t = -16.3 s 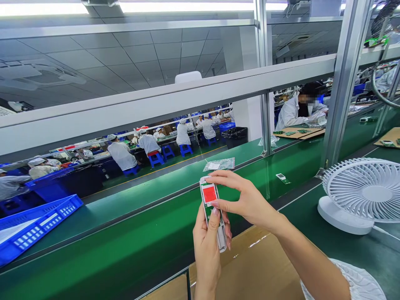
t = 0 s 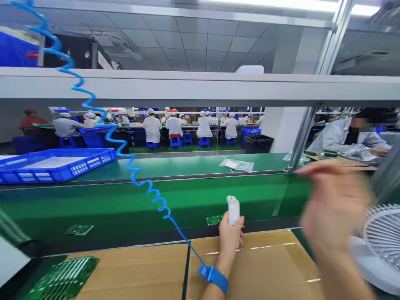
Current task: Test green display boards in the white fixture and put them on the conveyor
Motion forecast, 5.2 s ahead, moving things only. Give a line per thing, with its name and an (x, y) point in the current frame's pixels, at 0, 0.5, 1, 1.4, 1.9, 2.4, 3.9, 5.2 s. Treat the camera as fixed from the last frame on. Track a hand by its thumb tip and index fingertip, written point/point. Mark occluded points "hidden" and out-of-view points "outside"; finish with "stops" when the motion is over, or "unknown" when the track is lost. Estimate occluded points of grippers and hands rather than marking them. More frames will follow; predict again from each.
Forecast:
white plastic test fixture: (234, 217) (209, 211) (212, 212) (222, 203) (241, 204) (248, 204) (244, 204) (210, 200)
green display board: (216, 220) (226, 215) (224, 210) (242, 206) (269, 184) (289, 177) hidden (259, 197)
left hand: (243, 215)/(237, 218) (219, 205)/(212, 206) (222, 202)/(216, 206) (232, 199)/(227, 198) (257, 202)/(244, 189) (259, 198)/(250, 188) (250, 196)/(247, 192) (219, 196)/(212, 188)

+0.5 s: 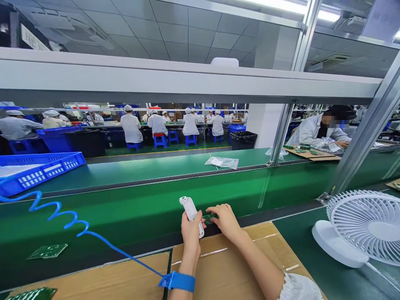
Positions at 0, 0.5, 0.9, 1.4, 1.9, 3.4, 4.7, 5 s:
white plastic test fixture: (192, 217) (194, 218) (203, 207) (222, 208) (227, 208) (222, 209) (190, 205) (190, 205)
green display board: (209, 219) (205, 215) (221, 211) (241, 190) (256, 186) hidden (238, 200) (249, 199)
left hand: (202, 209)/(196, 210) (204, 206)/(199, 210) (214, 202)/(209, 201) (237, 205)/(225, 191) (237, 201)/(230, 190) (228, 200)/(226, 195) (200, 201)/(192, 192) (200, 200)/(196, 196)
right hand: (212, 221)/(206, 214) (208, 216)/(206, 212) (215, 205)/(211, 194) (231, 184)/(227, 178) (231, 184)/(229, 176) (226, 196)/(222, 170) (230, 201)/(228, 191) (212, 215)/(210, 201)

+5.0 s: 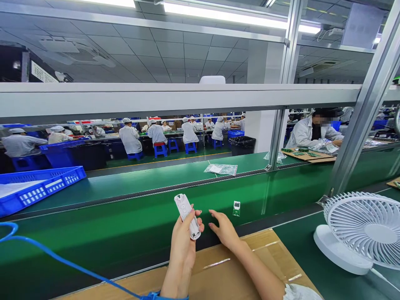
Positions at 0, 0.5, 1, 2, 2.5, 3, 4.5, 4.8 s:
white plastic test fixture: (188, 216) (189, 215) (195, 213) (202, 218) (207, 211) (215, 214) (212, 212) (212, 212)
green display board: (116, 248) (116, 248) (212, 224) (219, 210) (219, 203) (221, 204) (213, 201) (213, 202)
left hand: (196, 210)/(193, 206) (199, 208)/(194, 203) (208, 209)/(202, 209) (216, 216)/(210, 212) (221, 209)/(211, 201) (223, 209)/(225, 209) (216, 208)/(217, 205) (216, 209)/(217, 209)
right hand: (212, 224)/(210, 210) (211, 228)/(208, 214) (218, 229)/(217, 221) (223, 195)/(218, 195) (221, 192)/(217, 185) (221, 190)/(219, 185) (214, 205)/(211, 181) (213, 205)/(211, 181)

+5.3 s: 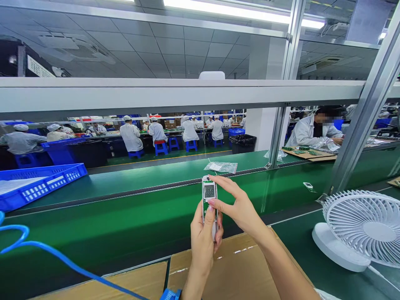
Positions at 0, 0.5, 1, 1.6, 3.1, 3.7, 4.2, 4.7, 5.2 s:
white plastic test fixture: (210, 209) (211, 210) (209, 210) (209, 210) (209, 210) (197, 221) (206, 220) stops
green display board: (210, 197) (208, 198) (205, 200) (207, 199) (209, 200) (222, 212) (231, 207) stops
left hand: (214, 204)/(216, 205) (214, 205)/(216, 206) (212, 207)/(215, 205) (212, 206)/(214, 203) (213, 205)/(214, 201) (207, 220)/(202, 215) (209, 213)/(209, 213) (209, 214)/(209, 217) (208, 215)/(208, 217)
right hand: (211, 201)/(209, 178) (212, 200)/(209, 180) (210, 202)/(209, 180) (209, 201)/(208, 180) (210, 201)/(208, 181) (223, 204)/(221, 200) (212, 208)/(209, 213) (208, 215)/(204, 226) (208, 216)/(203, 226)

